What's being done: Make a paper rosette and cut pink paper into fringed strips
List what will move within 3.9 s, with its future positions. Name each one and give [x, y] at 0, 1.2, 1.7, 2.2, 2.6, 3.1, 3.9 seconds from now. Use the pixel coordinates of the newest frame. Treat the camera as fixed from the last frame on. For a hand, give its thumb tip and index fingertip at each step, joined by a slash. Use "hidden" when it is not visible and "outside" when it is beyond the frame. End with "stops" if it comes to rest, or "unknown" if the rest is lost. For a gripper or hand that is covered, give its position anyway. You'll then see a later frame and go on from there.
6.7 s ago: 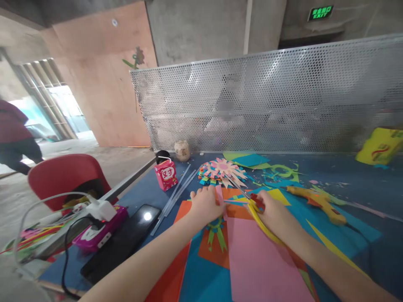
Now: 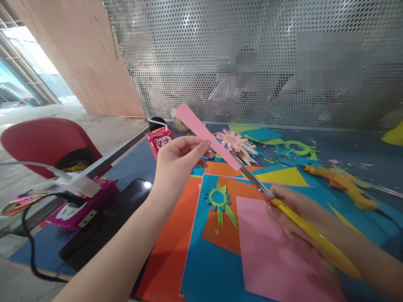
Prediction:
pink paper strip: [208, 138] [213, 142] [213, 141] [216, 146] [217, 146] [218, 148] [220, 150]
left hand: [212, 142]/[209, 144] [214, 145]/[213, 148] [214, 145]/[213, 148] [216, 148]/[214, 151] [216, 148]/[215, 151] [219, 150]/[217, 153] [220, 152]/[218, 155]

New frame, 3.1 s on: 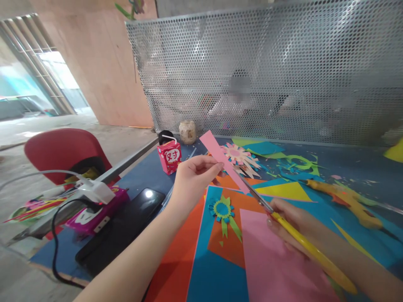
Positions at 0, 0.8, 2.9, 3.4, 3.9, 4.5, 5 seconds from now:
pink paper strip: [224, 162] [226, 164] [231, 169] [230, 169] [233, 171] stops
left hand: [225, 164]/[223, 167] [226, 166]/[224, 168] [232, 170]/[228, 174] [231, 169]/[230, 173] [233, 172]/[235, 183] [236, 176]/[237, 186] [236, 176]/[237, 186]

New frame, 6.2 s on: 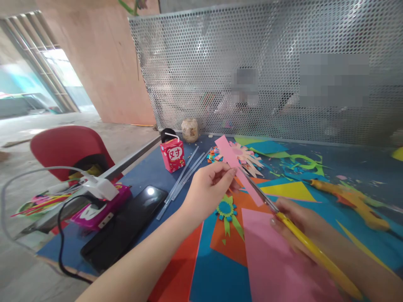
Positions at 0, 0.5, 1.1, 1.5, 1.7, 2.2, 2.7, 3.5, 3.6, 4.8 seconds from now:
pink paper strip: [238, 169] [238, 169] [238, 170] [239, 170] [239, 170] [244, 175] stops

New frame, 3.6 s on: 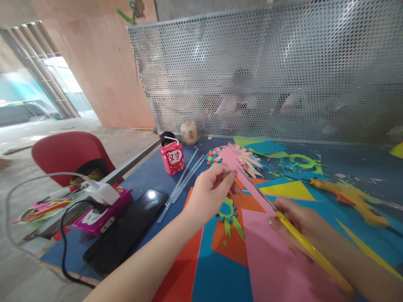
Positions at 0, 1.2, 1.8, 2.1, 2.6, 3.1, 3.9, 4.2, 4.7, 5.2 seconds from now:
yellow-handled scissors: [283, 219] [284, 221] [282, 220] [282, 219] [282, 220] [282, 220] [282, 221] [282, 221] [290, 215] [298, 208]
pink paper strip: [243, 176] [243, 177] [244, 179] [244, 181] [247, 182] [246, 182] [249, 184] [251, 188] stops
left hand: [238, 171]/[236, 182] [234, 169]/[234, 181] [239, 174]/[241, 186] [236, 171]/[237, 181] [240, 173]/[237, 184] [239, 173]/[236, 184] [245, 177]/[243, 189] [251, 182]/[247, 196] [231, 166]/[230, 177] [237, 169]/[233, 180]

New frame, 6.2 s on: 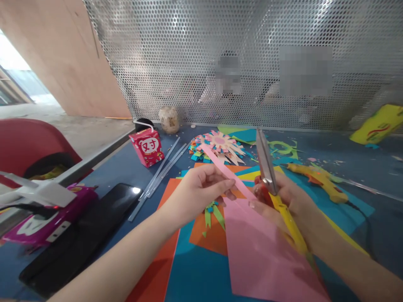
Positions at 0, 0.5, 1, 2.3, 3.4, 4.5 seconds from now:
yellow-handled scissors: [277, 201] [274, 205] [271, 209] [271, 207] [269, 207] [273, 214]
pink paper strip: [229, 174] [213, 153] [215, 152] [215, 155] [216, 157] [220, 161]
left hand: [237, 180]/[235, 185] [219, 156]/[217, 163] [218, 162]/[216, 167] [222, 163]/[217, 170] [221, 160]/[216, 168] [223, 163]/[219, 170]

